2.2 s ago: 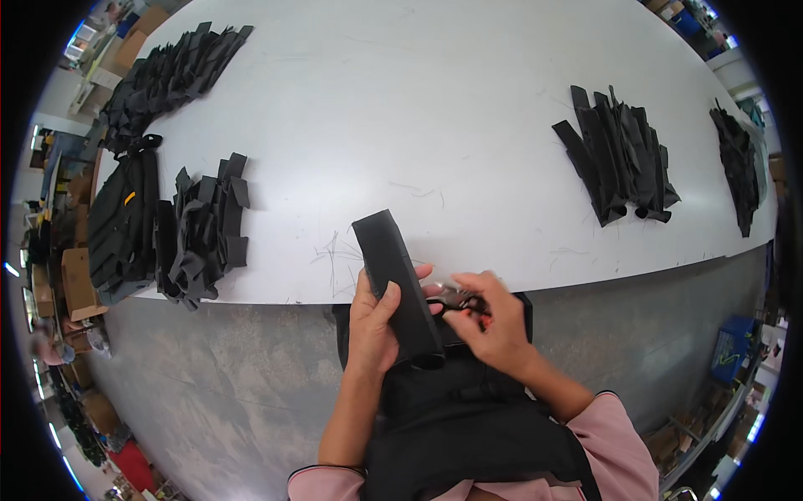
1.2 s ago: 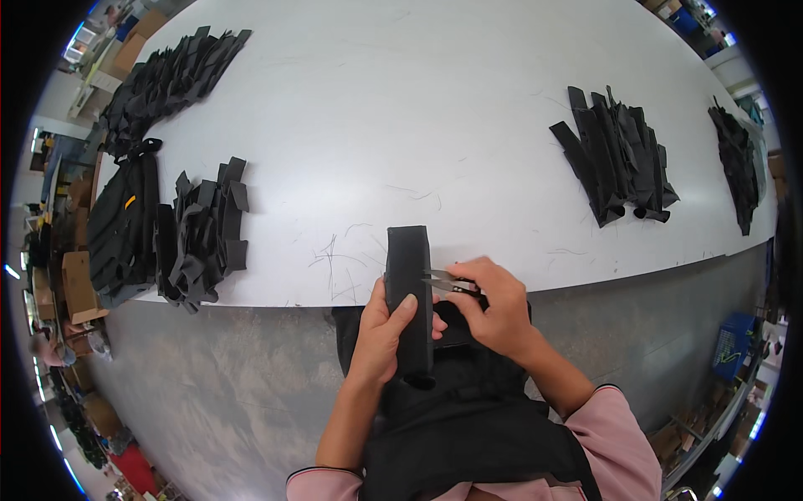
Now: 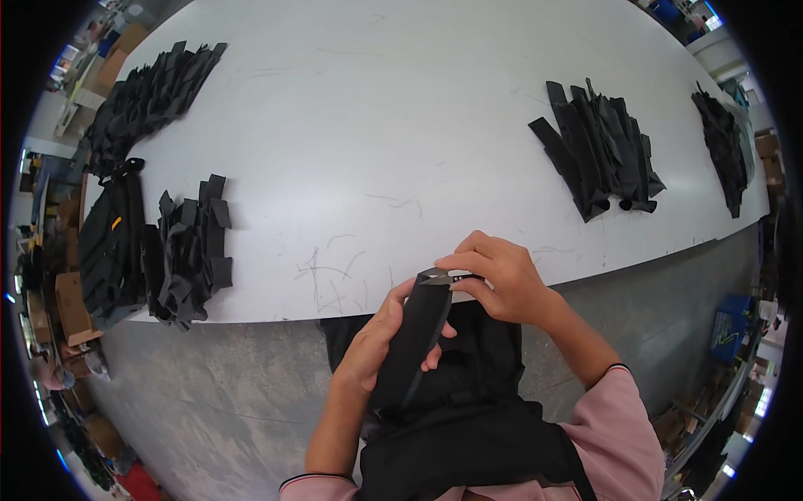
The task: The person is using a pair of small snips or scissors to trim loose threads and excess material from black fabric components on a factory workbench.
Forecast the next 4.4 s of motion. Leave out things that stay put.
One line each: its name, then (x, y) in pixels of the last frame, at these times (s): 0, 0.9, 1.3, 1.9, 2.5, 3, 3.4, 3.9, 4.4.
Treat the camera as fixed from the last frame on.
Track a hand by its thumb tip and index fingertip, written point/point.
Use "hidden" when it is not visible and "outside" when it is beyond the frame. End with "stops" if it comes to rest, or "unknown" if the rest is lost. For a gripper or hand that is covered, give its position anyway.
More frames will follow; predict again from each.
black fabric strap: (413, 343) (406, 351) (409, 355) (417, 357) (408, 304) (411, 346) (411, 312) (404, 297) (409, 329)
thread snips with orange cord: (454, 277) (452, 282) (465, 290) (467, 295) (469, 293) (459, 298) (458, 297) (459, 283) (418, 253)
left hand: (389, 298)/(425, 276) (397, 304)/(428, 288) (399, 309)/(427, 296) (409, 315)/(438, 302) (418, 314)/(409, 279) (408, 304)/(427, 286) (421, 314)/(417, 283) (419, 308)/(395, 270) (413, 313)/(421, 299)
right hand: (458, 283)/(444, 263) (464, 288)/(450, 270) (472, 294)/(461, 274) (475, 299)/(459, 284) (468, 305)/(461, 287) (454, 304)/(453, 281) (454, 297)/(453, 279) (451, 288)/(449, 271) (409, 267)/(409, 264)

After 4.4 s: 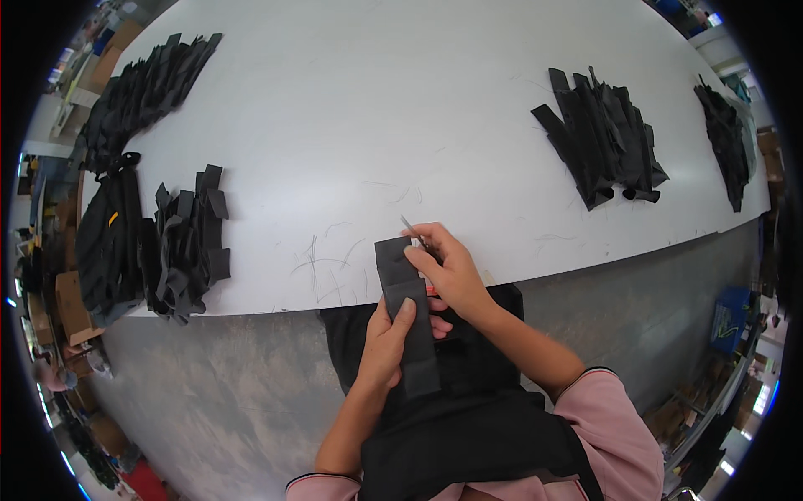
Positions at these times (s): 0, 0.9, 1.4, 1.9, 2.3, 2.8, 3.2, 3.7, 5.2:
black fabric strap: (412, 318) (405, 320) (401, 306) (407, 305) (403, 305) (413, 307) (414, 303) (402, 297) (405, 297)
thread snips with orange cord: (420, 240) (438, 289) (426, 292) (438, 289) (432, 294) (436, 286) (442, 299) (465, 286) (450, 277)
left hand: (415, 301)/(422, 288) (406, 300)/(408, 290) (414, 300)/(409, 284) (417, 304)/(412, 284) (412, 300)/(414, 290) (400, 292)/(422, 298) (402, 289)/(419, 286) (408, 301)/(403, 282) (409, 302)/(404, 279)
right hand: (411, 254)/(411, 251) (440, 296)/(441, 280) (427, 302)/(428, 284) (440, 291)/(440, 277) (412, 294)/(422, 287) (443, 292)/(437, 273) (428, 305)/(424, 285) (443, 290)/(443, 273) (449, 282)/(446, 266)

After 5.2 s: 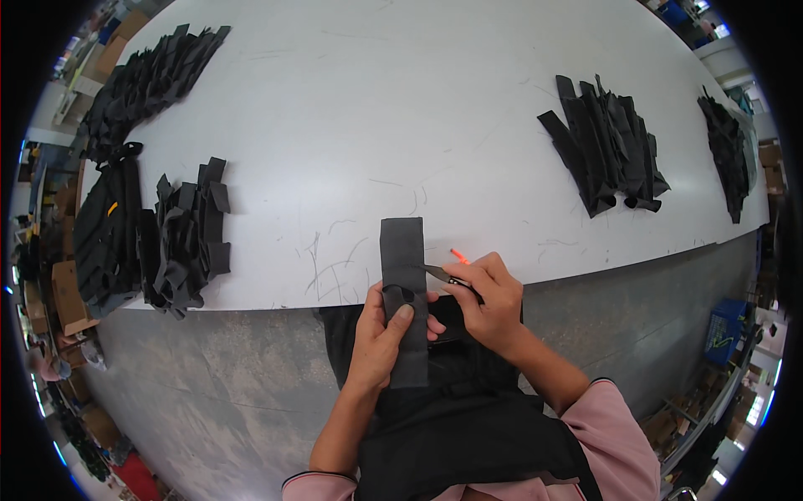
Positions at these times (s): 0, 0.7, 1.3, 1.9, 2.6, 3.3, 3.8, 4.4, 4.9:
black fabric strap: (406, 298) (414, 300) (414, 301) (385, 281) (393, 280) (379, 275) (346, 260) (349, 269) (345, 260)
thread snips with orange cord: (453, 279) (425, 277) (424, 280) (443, 297) (448, 299) (437, 277) (428, 331) stops
left hand: (411, 303)/(407, 280) (421, 308)/(409, 277) (419, 314)/(407, 275) (382, 286)/(392, 270) (405, 293)/(390, 262) (381, 284)/(387, 264) (336, 252)/(345, 240) (333, 256)/(359, 242) (326, 251)/(341, 239)
right hand: (452, 284)/(450, 268) (438, 289)/(426, 266) (437, 294)/(427, 267) (452, 304)/(444, 287) (454, 308)/(447, 289) (441, 284)/(433, 267) (439, 335)/(425, 319) (426, 335)/(416, 315) (436, 330)/(424, 311)

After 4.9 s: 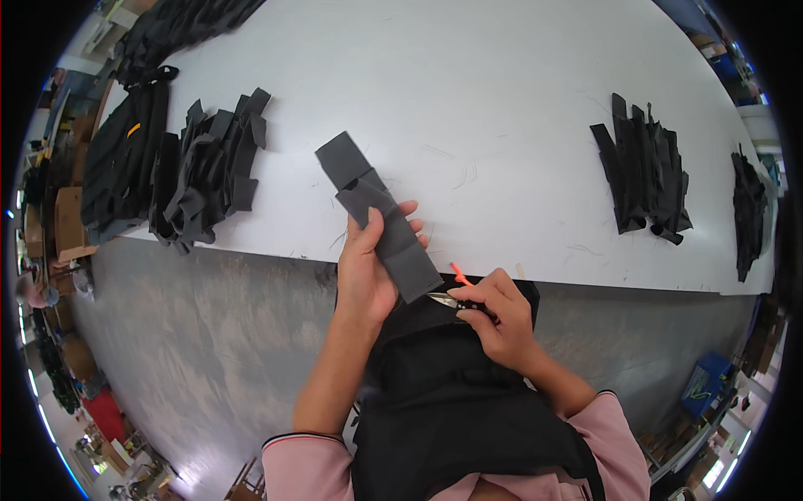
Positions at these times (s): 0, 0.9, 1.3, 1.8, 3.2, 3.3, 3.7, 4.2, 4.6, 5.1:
black fabric strap: (384, 219) (402, 230) (410, 219) (392, 231) (404, 236) (405, 237) (430, 255) (442, 287) (417, 300) (420, 300)
thread snips with orange cord: (458, 304) (454, 323) (449, 287) (440, 349) (429, 295) (430, 295) (453, 284) (468, 205) (477, 264) (472, 271)
left hand: (367, 205)/(383, 197) (397, 214)/(405, 206) (406, 212)/(417, 202) (388, 202)/(390, 201) (398, 220)/(405, 215) (399, 218)/(406, 215) (428, 283)/(416, 222) (456, 289)/(436, 274) (424, 274)/(416, 256) (429, 284)/(419, 259)
right hand: (463, 308)/(458, 286) (461, 329)/(451, 311) (447, 292)/(444, 269) (439, 344)/(428, 320) (435, 306)/(430, 290) (437, 305)/(433, 290) (451, 279)/(436, 248) (441, 214)/(438, 225) (466, 267)/(471, 248) (466, 283)/(473, 265)

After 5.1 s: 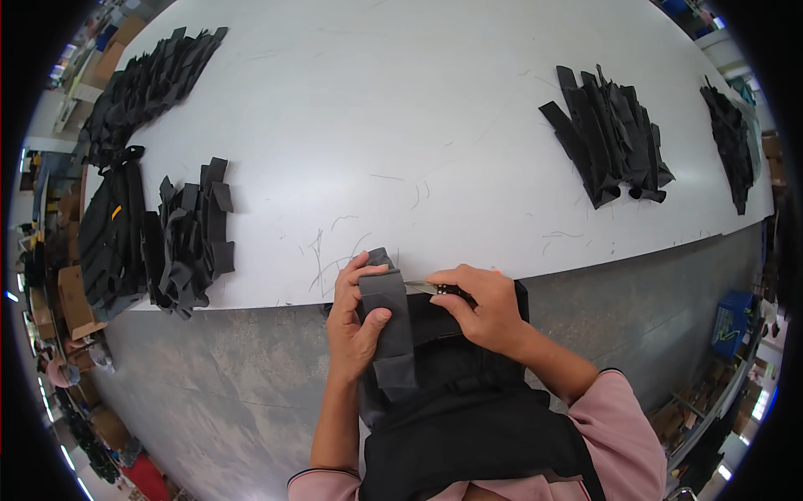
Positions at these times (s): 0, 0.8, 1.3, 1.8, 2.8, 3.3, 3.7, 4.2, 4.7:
black fabric strap: (393, 326) (397, 316) (383, 298) (379, 275) (389, 281) (387, 279) (384, 283) (386, 281) (397, 291)
thread snips with orange cord: (438, 288) (429, 293) (422, 361) (424, 275) (429, 285) (437, 287) (420, 285) (427, 285) (396, 244)
left hand: (396, 309)/(386, 287) (417, 326)/(395, 291) (356, 247)/(366, 262) (402, 303)/(395, 284) (387, 282)/(386, 284) (388, 284)/(387, 286) (390, 286)/(389, 288) (389, 284)/(391, 291) (387, 280)/(399, 279)
right hand: (436, 300)/(437, 282) (424, 304)/(429, 288) (417, 364)/(401, 343) (404, 296)/(406, 294) (427, 292)/(430, 273) (432, 295)/(436, 277) (421, 292)/(420, 274) (426, 292)/(424, 273) (381, 260)/(393, 268)

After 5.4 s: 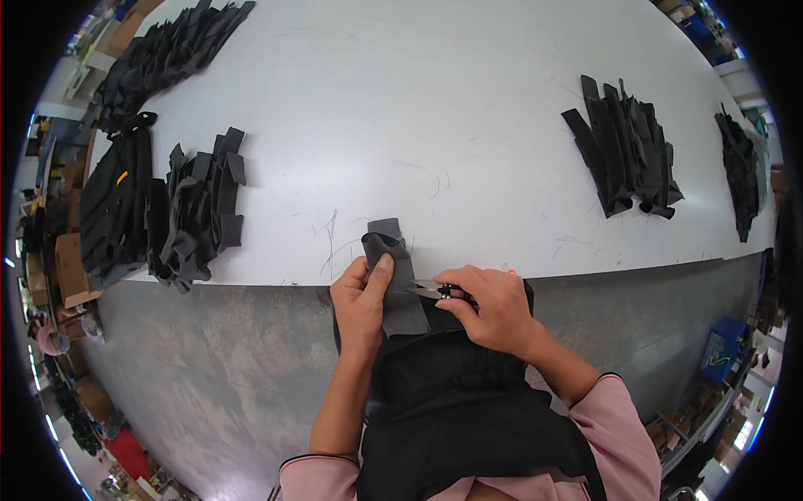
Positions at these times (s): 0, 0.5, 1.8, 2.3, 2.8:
left hand: (384, 256)/(391, 267) (391, 256)/(397, 266) (389, 254)/(399, 269) (397, 257)/(406, 275) (402, 256)/(406, 279)

